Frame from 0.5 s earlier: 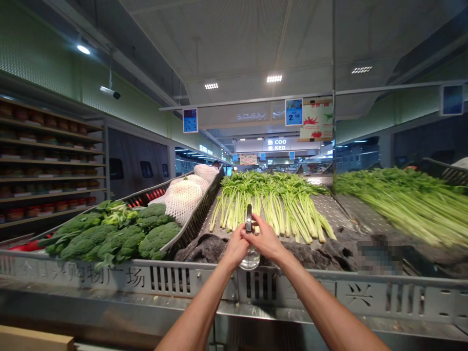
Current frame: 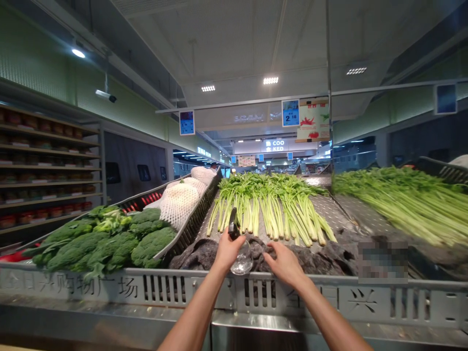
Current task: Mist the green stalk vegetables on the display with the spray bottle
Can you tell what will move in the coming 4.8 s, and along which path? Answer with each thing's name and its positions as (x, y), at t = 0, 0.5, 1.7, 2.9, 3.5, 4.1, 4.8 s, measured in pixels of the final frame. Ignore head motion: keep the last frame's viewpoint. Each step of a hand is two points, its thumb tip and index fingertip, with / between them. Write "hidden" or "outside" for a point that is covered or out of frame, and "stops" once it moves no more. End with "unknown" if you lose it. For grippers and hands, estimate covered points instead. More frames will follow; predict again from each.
clear spray bottle with black nozzle: (238, 248) (236, 250) (234, 251) (248, 249) (254, 249) (263, 242) (267, 244)
left hand: (244, 236)/(240, 231) (241, 240)/(239, 230) (240, 234)/(237, 226) (251, 237)/(249, 227) (256, 237)/(254, 226) (265, 231)/(260, 219) (270, 232)/(264, 218)
right hand: (267, 252)/(267, 245) (266, 257)/(266, 253) (272, 247)/(271, 248) (249, 267)/(251, 241) (254, 264)/(257, 238) (261, 258)/(267, 233) (266, 259)/(272, 236)

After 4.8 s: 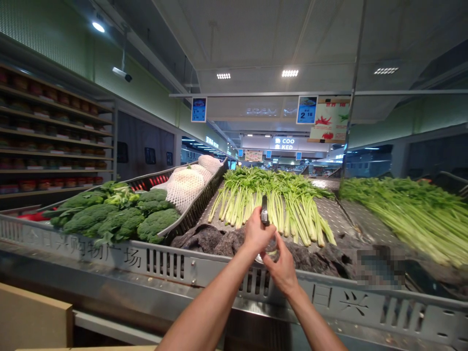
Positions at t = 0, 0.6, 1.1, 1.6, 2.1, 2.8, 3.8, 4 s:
clear spray bottle with black nozzle: (267, 237) (284, 241) (291, 243) (310, 247) (319, 251) (329, 253) (345, 274) (341, 271)
left hand: (271, 226)/(267, 212) (288, 231)/(284, 216) (295, 233)/(290, 217) (313, 238)/(307, 219) (324, 243)/(316, 222) (334, 245)/(327, 224) (350, 266)/(345, 245) (348, 266)/(341, 243)
right hand: (263, 251)/(272, 230) (279, 256)/(289, 236) (286, 258)/(296, 238) (300, 263)/(314, 243) (308, 269)/(322, 248) (317, 268)/(334, 250) (330, 291)/(350, 272) (328, 290)/(347, 271)

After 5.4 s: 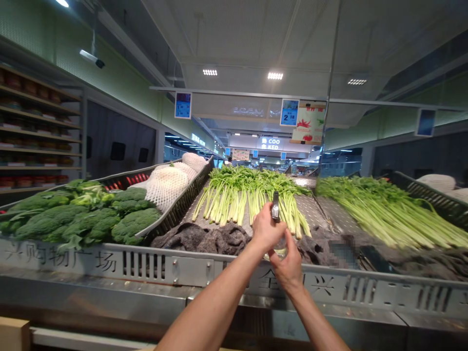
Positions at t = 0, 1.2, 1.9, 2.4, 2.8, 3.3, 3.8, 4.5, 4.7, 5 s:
clear spray bottle with black nozzle: (276, 233) (248, 229) (233, 235) (241, 234) (243, 234) (240, 236) (234, 238) (236, 239) (236, 234) (239, 228)
left hand: (281, 223)/(276, 208) (251, 219)/(247, 205) (236, 225)/(231, 211) (244, 235)/(245, 224) (245, 245)/(244, 227) (246, 254)/(244, 227) (237, 255)/(233, 234) (238, 256)/(236, 233) (239, 254)/(234, 229) (244, 249)/(237, 226)
right hand: (269, 247)/(283, 228) (243, 244)/(254, 223) (228, 252)/(238, 228) (242, 242)/(252, 224) (248, 227)/(250, 213) (238, 215)/(237, 210) (230, 219)/(228, 213) (234, 220)/(232, 213) (236, 216)/(236, 210) (236, 211)/(236, 208)

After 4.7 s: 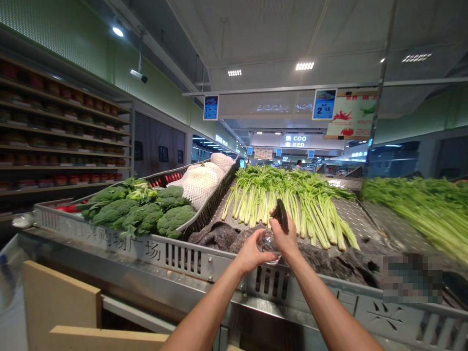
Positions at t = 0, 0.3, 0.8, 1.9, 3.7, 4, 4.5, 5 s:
clear spray bottle with black nozzle: (272, 238) (275, 232) (290, 236) (315, 243) (348, 253) (353, 245) (370, 263) (381, 273)
left hand: (276, 260)/(268, 232) (282, 256)/(271, 229) (299, 261)/(283, 231) (327, 271)/(308, 238) unknown
right hand: (273, 219)/(271, 213) (273, 214)/(272, 210) (289, 216)/(287, 210) (314, 220)/(311, 216) (345, 226)/(342, 222) (351, 217)/(348, 216) (366, 234)/(363, 233) (377, 243)/(374, 243)

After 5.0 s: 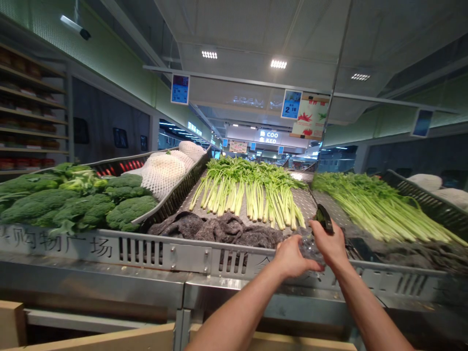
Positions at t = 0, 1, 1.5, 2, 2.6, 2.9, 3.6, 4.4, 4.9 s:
clear spray bottle with black nozzle: (313, 243) (302, 228) (292, 225) (283, 223) (269, 216) (261, 217) (246, 217) (258, 226) (264, 229)
left hand: (327, 271)/(306, 242) (311, 252)/(297, 224) unknown
right hand: (312, 221)/(312, 221) (301, 203)/(303, 205) (290, 199)/(292, 201) (282, 197)/(282, 197) (268, 192)/(268, 194) (259, 193)/(260, 194) (244, 192)/(244, 195) (256, 205)/(257, 203) (261, 213)/(263, 207)

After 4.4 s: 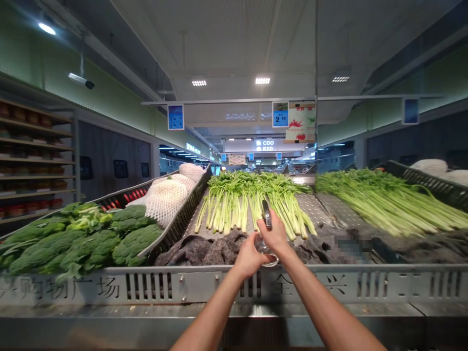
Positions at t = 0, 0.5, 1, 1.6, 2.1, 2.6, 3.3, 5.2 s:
clear spray bottle with black nozzle: (266, 241) (273, 244) (273, 244) (295, 248) (296, 248) (296, 248) (232, 230) (215, 231)
dark gray cloth: (238, 253) (238, 253) (238, 253) (238, 253) (238, 253) (238, 253) (259, 252) hidden
left hand: (276, 260)/(267, 237) (279, 261)/(273, 241) (280, 265)/(274, 241) (303, 273)/(291, 246) (305, 272)/(293, 246) (305, 272)/(291, 245) (240, 241)/(232, 227) (226, 241)/(211, 230)
right hand: (261, 220)/(262, 217) (268, 227)/(269, 220) (268, 227)/(269, 219) (286, 225)/(290, 222) (289, 225)/(291, 223) (290, 226)/(291, 223) (265, 249)/(260, 243) unknown

